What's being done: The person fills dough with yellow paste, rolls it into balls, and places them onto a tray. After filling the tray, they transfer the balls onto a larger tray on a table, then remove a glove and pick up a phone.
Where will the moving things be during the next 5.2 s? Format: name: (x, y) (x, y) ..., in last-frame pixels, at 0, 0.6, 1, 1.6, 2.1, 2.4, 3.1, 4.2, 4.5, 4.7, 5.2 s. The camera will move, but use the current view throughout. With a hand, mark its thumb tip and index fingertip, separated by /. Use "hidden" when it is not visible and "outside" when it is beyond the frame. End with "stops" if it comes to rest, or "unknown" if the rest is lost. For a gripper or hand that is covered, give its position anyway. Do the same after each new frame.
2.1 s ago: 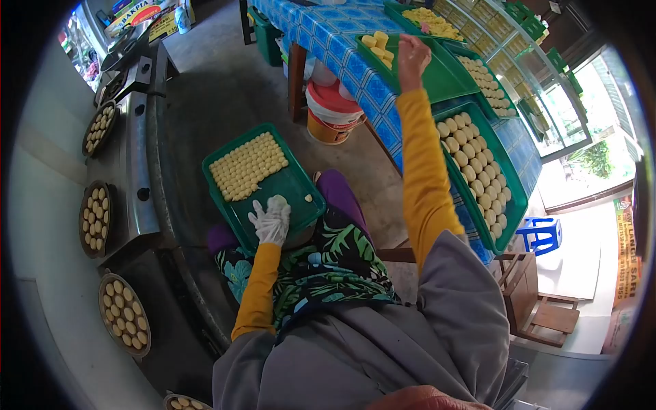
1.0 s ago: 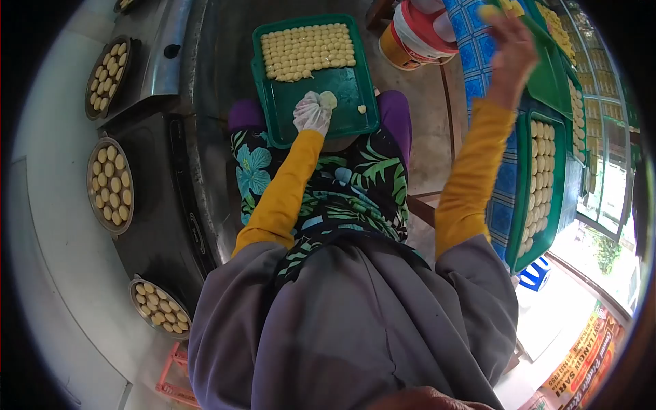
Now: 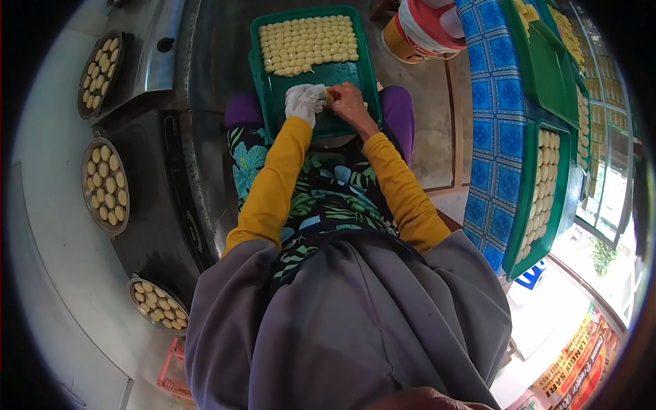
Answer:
pale dough round (filled dough ball): (325, 95) (330, 96) (328, 92) (333, 89) (349, 118) (353, 126) (352, 120) (335, 111) (332, 121) (330, 116) (333, 127)
yellow paste piece: (329, 96) (333, 95) (329, 89) (334, 86) (352, 117) hidden hidden hidden hidden hidden hidden
left hand: (318, 83)/(318, 83) (320, 90)/(321, 87) (325, 87)/(316, 75) (322, 87)/(323, 81) (340, 107)/(350, 96) (345, 124)/(342, 87) (345, 104)/(341, 86) (326, 99)/(336, 98) (318, 104)/(327, 104) (315, 106)/(322, 101) (326, 111)/(330, 106)
right hand: (327, 95)/(330, 88) (336, 89)/(333, 85) (345, 87)/(342, 85) (352, 107)/(347, 88) (363, 116)/(364, 110) (356, 115)/(356, 104) (359, 113)/(353, 97) (355, 102)/(337, 91) (352, 93)/(320, 100) (343, 115)/(337, 103) (343, 119)/(341, 113)

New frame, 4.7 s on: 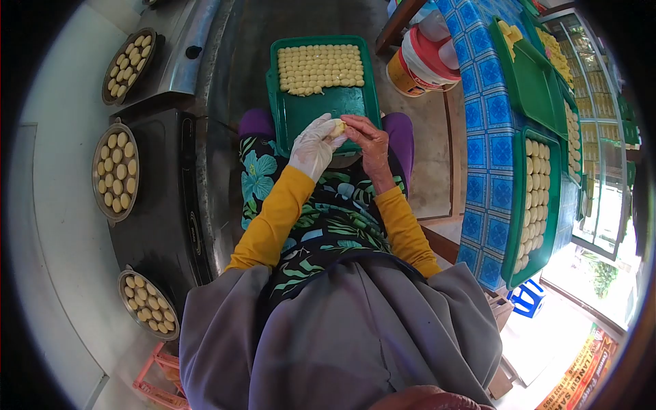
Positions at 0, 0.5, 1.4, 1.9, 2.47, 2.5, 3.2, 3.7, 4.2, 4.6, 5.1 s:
pale dough round (filled dough ball): (337, 127) (339, 137) (342, 123) (344, 115) (347, 121) (348, 119) (345, 114) (344, 122) (335, 127) (326, 123) (315, 119)
small dough scrap: hidden hidden (366, 125) (366, 125) (366, 125) (366, 125) (366, 125) (366, 125) (366, 125) (366, 125) (322, 117)
left hand: (324, 118)/(331, 115) (333, 123)/(337, 120) (315, 105)/(330, 103) (334, 108)/(333, 98) (336, 104)/(348, 102) (336, 103)/(348, 101) (329, 99)/(342, 100) (334, 109)/(338, 105) (319, 121)/(322, 119) (313, 124)/(311, 119) (307, 117)/(306, 111)
right hand: (349, 126)/(344, 116) (349, 130)/(347, 125) (345, 135)/(325, 119) (342, 122)/(364, 93) (342, 130)/(365, 93) (343, 129)/(369, 93) (341, 126)/(369, 93) (339, 132)/(358, 101) (337, 131)/(345, 121) (372, 115)/(370, 111) (326, 117)/(326, 109)

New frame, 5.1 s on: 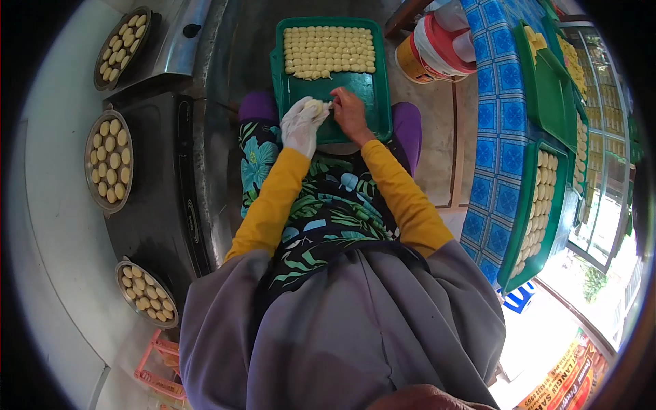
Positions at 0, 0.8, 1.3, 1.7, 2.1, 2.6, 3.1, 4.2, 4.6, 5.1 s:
pale dough round (filled dough ball): (322, 107) (329, 105) (342, 120) (352, 117) (348, 115) (351, 108) (359, 109) (372, 123) (372, 122) (369, 114)
left hand: (313, 105)/(313, 97) (313, 100)/(325, 96) (335, 110)/(346, 105) (341, 108)/(351, 104) (338, 105)/(343, 97) (341, 96)/(351, 85) (353, 100)/(353, 88) (359, 99)/(376, 103) (363, 102)/(374, 101) (354, 101)/(365, 100)
right hand: (334, 104)/(334, 96) (351, 103)/(358, 85) (356, 119)/(348, 95) (366, 121)/(371, 94) (360, 113)/(355, 102) (371, 105)/(379, 76) (354, 122)/(380, 91) (359, 132)/(385, 91) (365, 130)/(391, 89) (366, 124)/(394, 96)

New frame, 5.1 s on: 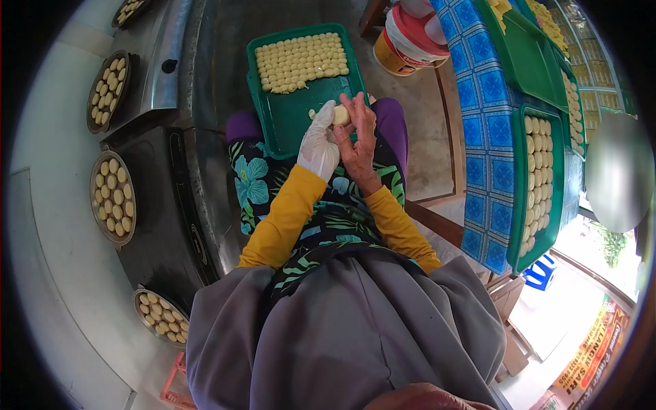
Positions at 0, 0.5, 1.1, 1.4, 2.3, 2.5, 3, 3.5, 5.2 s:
pale dough round (filled dough ball): (340, 115) (357, 125) (374, 136) (382, 129) (349, 118) (350, 121) (350, 123) (349, 122) (399, 126)
left hand: (325, 105)/(336, 102) (352, 113)/(352, 101) (369, 129)/(365, 117) (373, 124)/(375, 113) (333, 104)/(347, 103) (337, 108)/(349, 103) (343, 113)/(350, 108) (317, 89)/(357, 85) (395, 134)/(403, 118)
right hand: (338, 125)/(360, 92) (359, 125)/(373, 105) (378, 140)/(394, 117) (387, 132)/(395, 109) (358, 127)/(370, 99) (361, 124)/(370, 94) (360, 131)/(364, 101) (371, 131)/(390, 103) (399, 134)/(402, 124)

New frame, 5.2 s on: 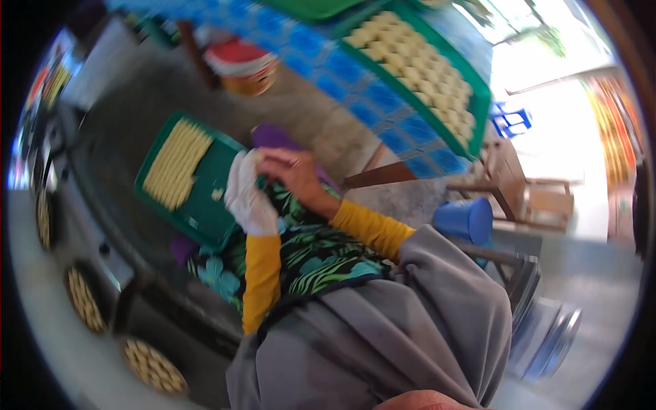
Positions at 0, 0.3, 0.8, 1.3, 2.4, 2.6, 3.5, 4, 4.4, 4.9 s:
pale dough round (filled dough ball): (256, 159) (336, 126) (475, 107) hidden hidden hidden hidden hidden hidden hidden
stretchy dough piece: hidden hidden hidden hidden (186, 188) (186, 188) (217, 187) (197, 206) (191, 201) (193, 192)
left hand: (259, 167)/(252, 152) (323, 132)/(315, 106) (201, 188)/(207, 174) (184, 235)/(183, 222) (180, 250)/(185, 237) (183, 249)/(188, 237) (195, 232)/(200, 225) (189, 211)/(197, 206) (193, 209)/(198, 205) (196, 208)/(203, 209)
right hand: (262, 164)/(259, 153) (352, 128)/(346, 107) (482, 106)/(477, 97) (478, 85)/(479, 75) (216, 188)/(212, 189) (201, 192)/(194, 193) (223, 182)/(219, 181) (214, 214)/(214, 211) (213, 181)/(216, 178) (193, 199)/(196, 193)

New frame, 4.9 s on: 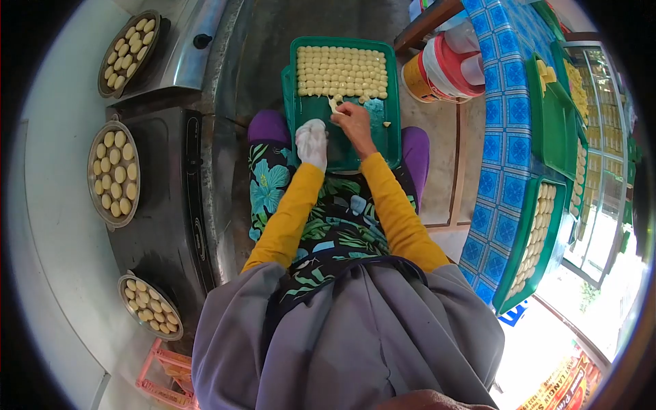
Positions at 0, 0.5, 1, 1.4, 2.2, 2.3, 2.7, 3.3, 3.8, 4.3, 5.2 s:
stretchy dough piece: (334, 107) (349, 128) (385, 133) (363, 144) (370, 121) (371, 119) (371, 117) (370, 118) (370, 118) (370, 118) hidden
small dough piece: hidden (338, 98) (338, 98) (330, 101) (315, 107) (316, 107) (324, 113) (335, 123) (332, 126) (330, 129) hidden
small dough piece: (364, 98) (364, 98) (364, 98) (367, 99) (336, 106) (338, 106) (344, 109) (354, 113) hidden hidden hidden
left hand: (320, 118)/(321, 124) (350, 113)/(352, 115) (332, 125)/(330, 119) (351, 99)/(336, 94) (339, 121)/(332, 114) (329, 120)/(323, 115) (325, 108)/(319, 101) (329, 136)/(335, 123) (339, 148)/(338, 127) (326, 148)/(326, 139) (347, 138)/(334, 112)
right hand: (332, 112)/(337, 112) (354, 130)/(355, 128) (397, 131)/(390, 131) (362, 108)/(371, 104) (342, 107)/(348, 102) (329, 102)/(336, 99) (358, 130)/(355, 129) (350, 137)/(340, 130) (334, 89)/(323, 70) (325, 90)/(312, 73) (351, 124)/(338, 112)

